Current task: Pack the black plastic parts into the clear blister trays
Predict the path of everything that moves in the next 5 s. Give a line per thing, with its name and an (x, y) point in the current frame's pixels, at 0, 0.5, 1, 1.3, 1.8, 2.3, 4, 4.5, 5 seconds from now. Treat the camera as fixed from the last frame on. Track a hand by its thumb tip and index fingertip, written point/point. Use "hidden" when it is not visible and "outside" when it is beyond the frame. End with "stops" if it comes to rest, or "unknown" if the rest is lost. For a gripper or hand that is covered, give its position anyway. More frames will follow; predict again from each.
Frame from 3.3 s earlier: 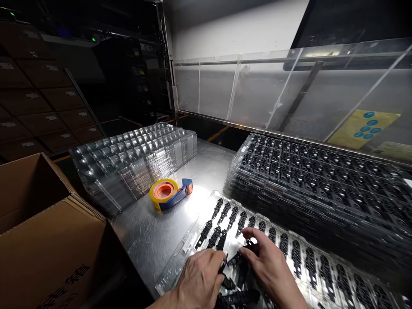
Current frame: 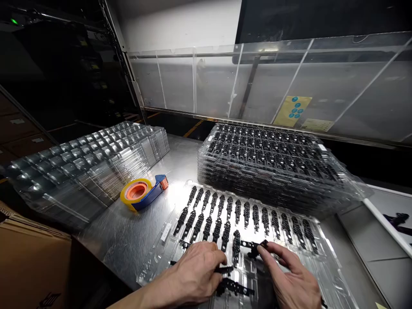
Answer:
black plastic part: (254, 246) (295, 261) (344, 279) (332, 273) (351, 280) (379, 291) stops
black plastic part: hidden hidden hidden (296, 305) outside hidden outside outside hidden
black plastic part: (220, 270) (231, 269) (242, 294) (262, 286) (347, 296) outside outside outside outside
black plastic part: hidden hidden (290, 260) (290, 260) (290, 260) (290, 260) (290, 260) (290, 260) (299, 264)
left hand: (217, 277)/(225, 270) (227, 285)/(238, 266) outside/(248, 295) (260, 304)/(269, 286) outside/(359, 297) outside outside outside (304, 258)/(301, 264)

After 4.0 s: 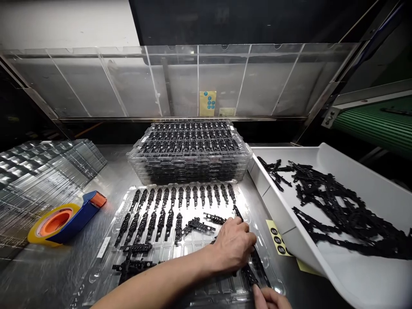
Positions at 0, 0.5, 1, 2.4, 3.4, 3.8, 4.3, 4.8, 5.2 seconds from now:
black plastic part: (250, 276) (245, 267) (240, 259) stops
black plastic part: (215, 219) (215, 219) (221, 219) (227, 209) (229, 209) (230, 217) stops
left hand: (254, 247)/(248, 248) (247, 240)/(244, 249) (223, 214)/(223, 219) (225, 243)/(220, 238) (229, 209)/(231, 203) (227, 227)/(224, 230) (222, 217)/(222, 221) (220, 219)/(218, 223) (212, 235)/(208, 238)

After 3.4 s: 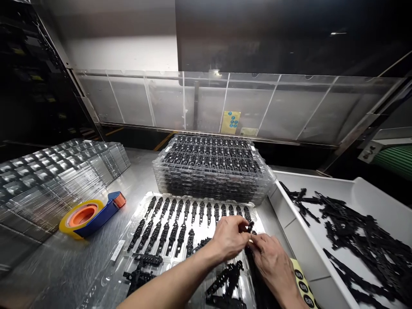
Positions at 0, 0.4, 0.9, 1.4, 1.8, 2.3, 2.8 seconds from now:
black plastic part: (248, 236) (248, 245) stops
black plastic part: hidden (240, 256) (239, 251) stops
black plastic part: (225, 302) (225, 302) (225, 302) (225, 302) (225, 302) (262, 307) outside
left hand: (248, 236)/(250, 230) (244, 256)/(240, 258) (239, 243)/(238, 247) (236, 244)/(233, 249) (227, 262)/(222, 264) (235, 308)/(233, 295) (217, 290)/(228, 288)
right hand: (251, 242)/(249, 241) (250, 250)/(248, 242) (250, 249)/(248, 242) (250, 249)/(248, 242) (242, 262)/(241, 260) (285, 295)/(283, 293) (256, 296)/outside

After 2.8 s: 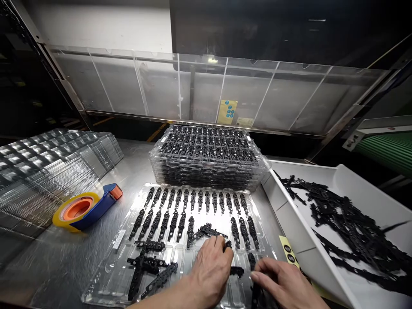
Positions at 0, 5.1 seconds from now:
left hand: (218, 268)/(227, 265) (196, 244)/(204, 243)
right hand: (253, 269)/(260, 283) (216, 246)/(218, 237)

